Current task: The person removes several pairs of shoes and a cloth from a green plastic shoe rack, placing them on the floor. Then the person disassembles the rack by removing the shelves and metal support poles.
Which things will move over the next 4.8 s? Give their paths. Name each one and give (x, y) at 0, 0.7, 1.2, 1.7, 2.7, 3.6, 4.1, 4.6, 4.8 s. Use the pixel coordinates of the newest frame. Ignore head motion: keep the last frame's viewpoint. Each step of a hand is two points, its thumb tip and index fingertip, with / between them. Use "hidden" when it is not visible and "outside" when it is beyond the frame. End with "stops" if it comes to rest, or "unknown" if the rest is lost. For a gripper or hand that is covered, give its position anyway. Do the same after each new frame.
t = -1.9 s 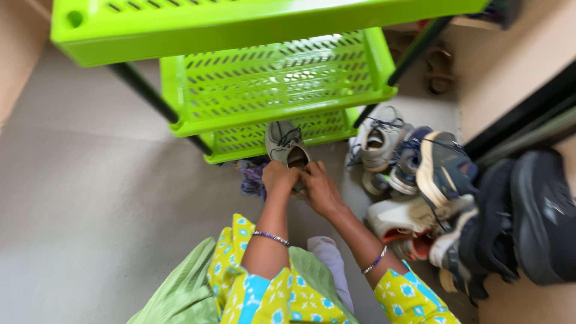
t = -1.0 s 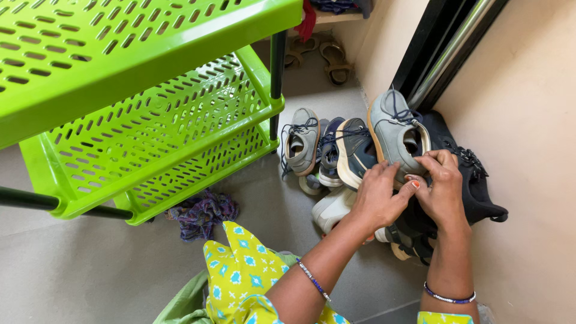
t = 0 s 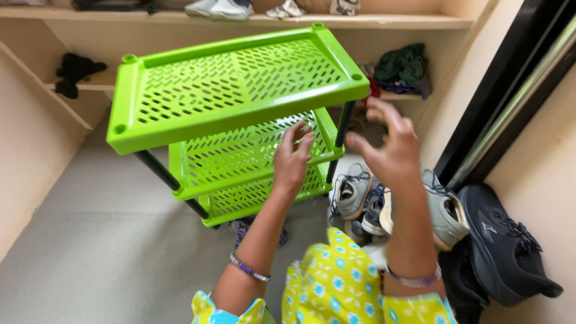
green plastic shoe rack: (252, 153) (242, 154) (215, 165) (213, 171) (216, 168) (238, 168) stops
green perforated shelf tray: (239, 79) (220, 80) (192, 91) (187, 97) (193, 93) (222, 91) (226, 93) stops
left hand: (312, 135)/(304, 122) (277, 129)/(254, 121) (292, 153)/(255, 106) (322, 155)/(305, 117) (330, 148)/(312, 112) (194, 136)/(191, 114) (102, 161)/(92, 156) (133, 190)/(150, 167) (136, 183)/(159, 173)
right hand: (351, 144)/(374, 106) (320, 105)/(334, 95) (297, 162)/(291, 140) (283, 156)/(283, 147) (286, 152)/(293, 133) (313, 124)/(374, 104) (192, 177)/(181, 146) (146, 185)/(133, 149) (145, 186)/(136, 152)

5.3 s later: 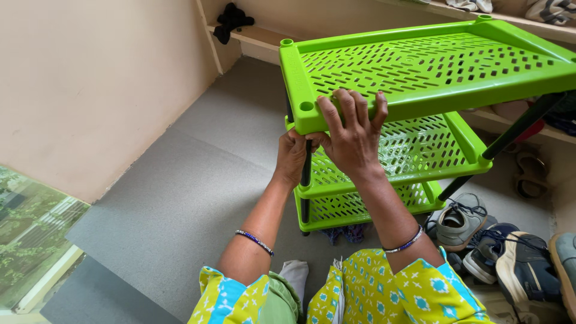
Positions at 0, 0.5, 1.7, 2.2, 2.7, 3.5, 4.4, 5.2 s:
green plastic shoe rack: (389, 148) (393, 153) (390, 154) (386, 155) (394, 162) (343, 163) (354, 132) (357, 130)
green perforated shelf tray: (419, 67) (442, 67) (435, 69) (424, 73) (429, 80) (380, 57) (383, 49) (393, 51)
black metal support pole: (289, 106) (302, 85) hidden hidden hidden (283, 148) (362, 177) (372, 172)
left hand: (299, 128)/(316, 138) (315, 125)/(329, 112) (300, 123)/(320, 133) (284, 128)/(297, 121) (268, 120)/(286, 129) (273, 118)/(286, 116) (386, 159)/(382, 142) (372, 146)/(382, 140)
right hand: (305, 131)/(324, 99) (321, 125)/(351, 93) (320, 124)/(334, 94) (295, 163)/(310, 136) (280, 153)/(292, 161) (362, 204)/(371, 201) (414, 150)/(420, 147) (387, 148)/(412, 106)

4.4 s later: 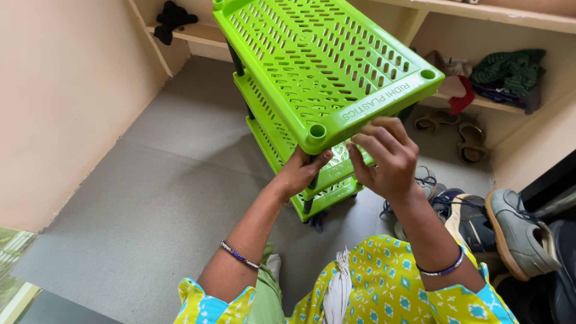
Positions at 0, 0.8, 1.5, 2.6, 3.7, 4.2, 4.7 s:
green plastic shoe rack: (301, 131) (299, 128) (314, 116) (308, 129) (312, 133) (329, 172) (342, 168)
green perforated shelf tray: (315, 50) (322, 51) (354, 38) (343, 44) (323, 47) (328, 85) (330, 83)
black metal support pole: (312, 173) (322, 167) hidden (365, 166) (392, 158) (456, 177) (434, 164)
left hand: (331, 154)/(327, 137) (316, 143)/(327, 136) (341, 131)/(352, 125) (357, 138)/(373, 148) (234, 110)/(239, 111) (195, 117)/(224, 122) (217, 124)/(247, 123)
right hand: (351, 143)/(355, 139) (325, 144)/(342, 101) (348, 136)/(370, 95) (392, 114)/(384, 105) (348, 112)/(339, 99) (380, 136)/(375, 102) (254, 141)/(254, 121)

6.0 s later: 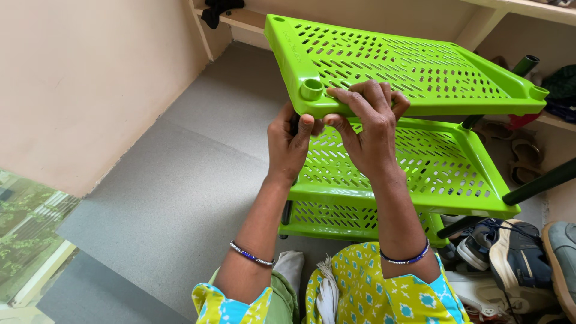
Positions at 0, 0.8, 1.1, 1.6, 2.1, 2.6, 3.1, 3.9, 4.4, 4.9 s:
green plastic shoe rack: (396, 167) (398, 170) (397, 177) (371, 170) stops
green perforated shelf tray: (396, 70) (413, 68) (427, 93) (335, 63) (176, 70) (183, 169) (202, 209) (211, 208) (208, 208) (215, 205)
black metal support pole: (543, 184) (548, 198) (548, 240) (548, 227) stops
left hand: (309, 117)/(313, 105) (302, 121)/(311, 113) (299, 126)/(305, 141) (177, 106)/(238, 83) (123, 151)/(124, 122) (198, 211)/(190, 198) (220, 242)/(213, 233) (228, 252)/(238, 238) (226, 252)/(245, 244) (252, 169)/(267, 154)
right hand: (319, 119)/(332, 92) (313, 117)/(328, 97) (330, 98)/(346, 81) (286, 157)/(294, 127) (225, 157)/(206, 117) (246, 192)/(241, 182) (255, 227)/(248, 214) (259, 237)/(258, 223) (259, 234)/(257, 220) (267, 181)/(262, 162)

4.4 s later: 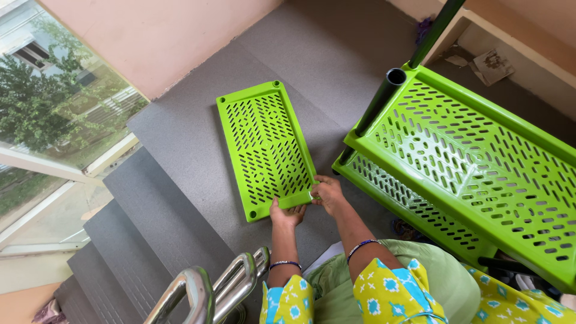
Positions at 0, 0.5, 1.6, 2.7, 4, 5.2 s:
green perforated shelf tray: (265, 148) (289, 155) stops
black metal support pole: outside outside outside outside outside (350, 203)
left hand: (273, 197)/(292, 196) (363, 127)/(383, 113) (519, 228)/outside (511, 217)/(562, 220) outside (326, 212)/(324, 200)
right hand: (313, 192)/(314, 178) (376, 146)/(378, 121) outside outside outside (385, 222)/(375, 204)

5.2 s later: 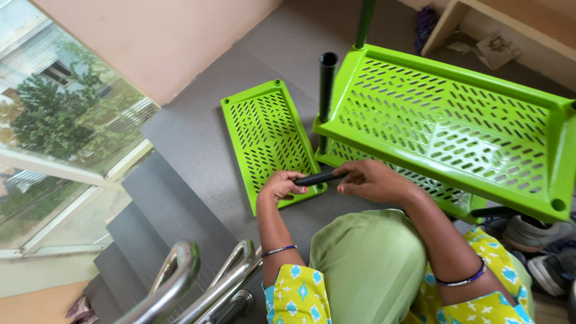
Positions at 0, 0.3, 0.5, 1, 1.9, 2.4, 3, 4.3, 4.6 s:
black metal support pole: (320, 178) (298, 181) (299, 181) (308, 186) (358, 214) stops
left hand: (305, 191)/(305, 180) (290, 199)/(286, 199) (290, 199)/(282, 194) (357, 152)/(352, 149) (478, 265)/(468, 215) (401, 76)/(383, 53) (358, 72)/(343, 66) (394, 76)/(384, 87) (387, 73)/(380, 78)
right hand: (342, 190)/(337, 175) (336, 188)/(332, 176) (338, 188)/(335, 176) (371, 168)/(367, 157) (485, 229)/(487, 209) (459, 172)/(460, 155) (429, 155)/(414, 140) (382, 145)/(377, 124) (381, 145)/(378, 124)

